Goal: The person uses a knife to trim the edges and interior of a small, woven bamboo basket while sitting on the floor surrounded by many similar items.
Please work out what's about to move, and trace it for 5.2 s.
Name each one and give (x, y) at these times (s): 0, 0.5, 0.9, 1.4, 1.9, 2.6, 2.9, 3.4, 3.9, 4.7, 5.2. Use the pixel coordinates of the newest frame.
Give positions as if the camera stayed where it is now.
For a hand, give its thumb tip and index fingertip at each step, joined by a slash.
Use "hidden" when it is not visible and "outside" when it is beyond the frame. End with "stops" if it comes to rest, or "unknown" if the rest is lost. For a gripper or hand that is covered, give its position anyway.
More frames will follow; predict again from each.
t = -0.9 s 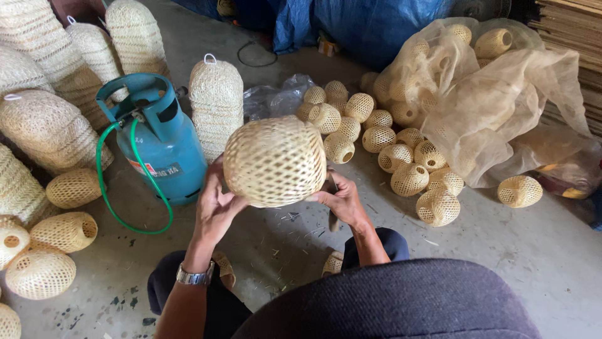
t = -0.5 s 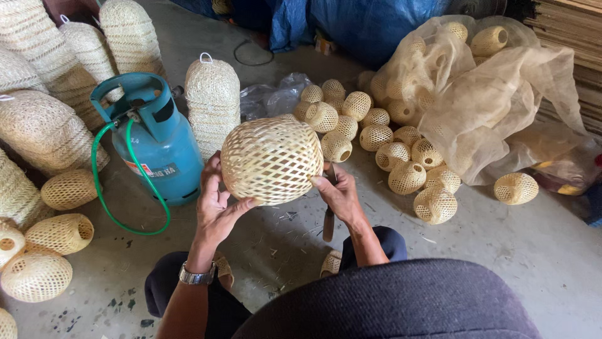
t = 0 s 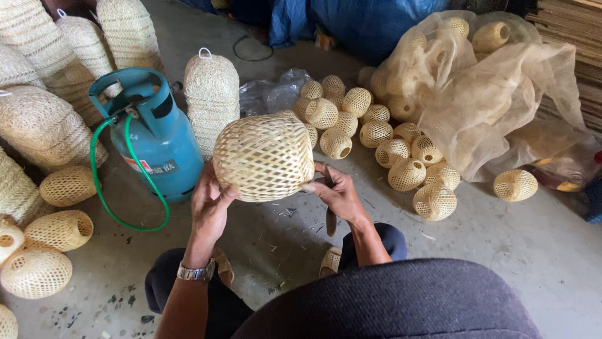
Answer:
woven bamboo basket: (263, 158) (265, 162) (264, 167) (256, 182) (252, 192) (255, 191) (256, 188) (256, 179) (257, 175) stops
wooden-handled knife: (330, 202) (333, 207) (333, 209) (319, 203) (326, 203) (337, 204) (332, 200) (310, 226) (317, 222) (326, 217) (326, 213)
left hand: (236, 188)/(225, 156) (236, 189)/(228, 157) (214, 184)/(229, 164) (204, 183)/(231, 166) (197, 193)/(208, 184) (203, 189)/(225, 179) (198, 190)/(220, 174) (209, 194)/(218, 170) (217, 195)/(217, 171) (205, 184)/(218, 165) (204, 183)/(220, 166)
right hand: (308, 187)/(305, 165) (308, 185)/(304, 176) (302, 194)/(303, 173) (288, 224)/(299, 167) (285, 213)/(296, 175) (298, 190)/(300, 166) (303, 187)/(305, 179) (305, 177)/(302, 184) (301, 187)/(296, 195) (304, 198)/(300, 184) (299, 196)/(296, 183)

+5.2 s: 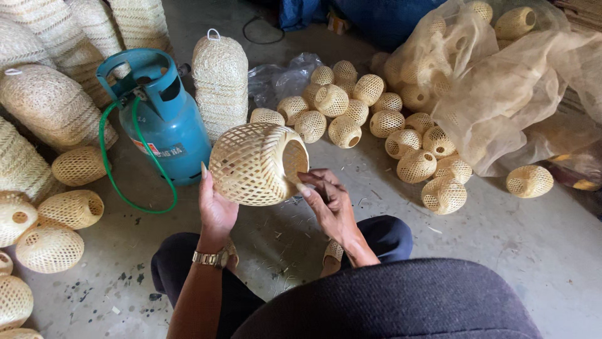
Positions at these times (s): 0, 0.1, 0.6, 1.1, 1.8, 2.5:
woven bamboo basket: (259, 164) (261, 166) (260, 158) (266, 154) (271, 156) (274, 151)
wooden-handled knife: (328, 207) (325, 203) (327, 209) (327, 201) (332, 197) (333, 193)
left hand: (205, 172)/(221, 156) (209, 174)/(222, 157) (220, 172)/(222, 158) (244, 179)/(220, 147) (248, 190)/(226, 149) (250, 183)/(228, 144)
right hand: (301, 189)/(298, 176) (297, 186)/(290, 175) (301, 185)/(295, 174) (312, 174)/(305, 163) (326, 163)/(316, 159) (321, 164)/(317, 150)

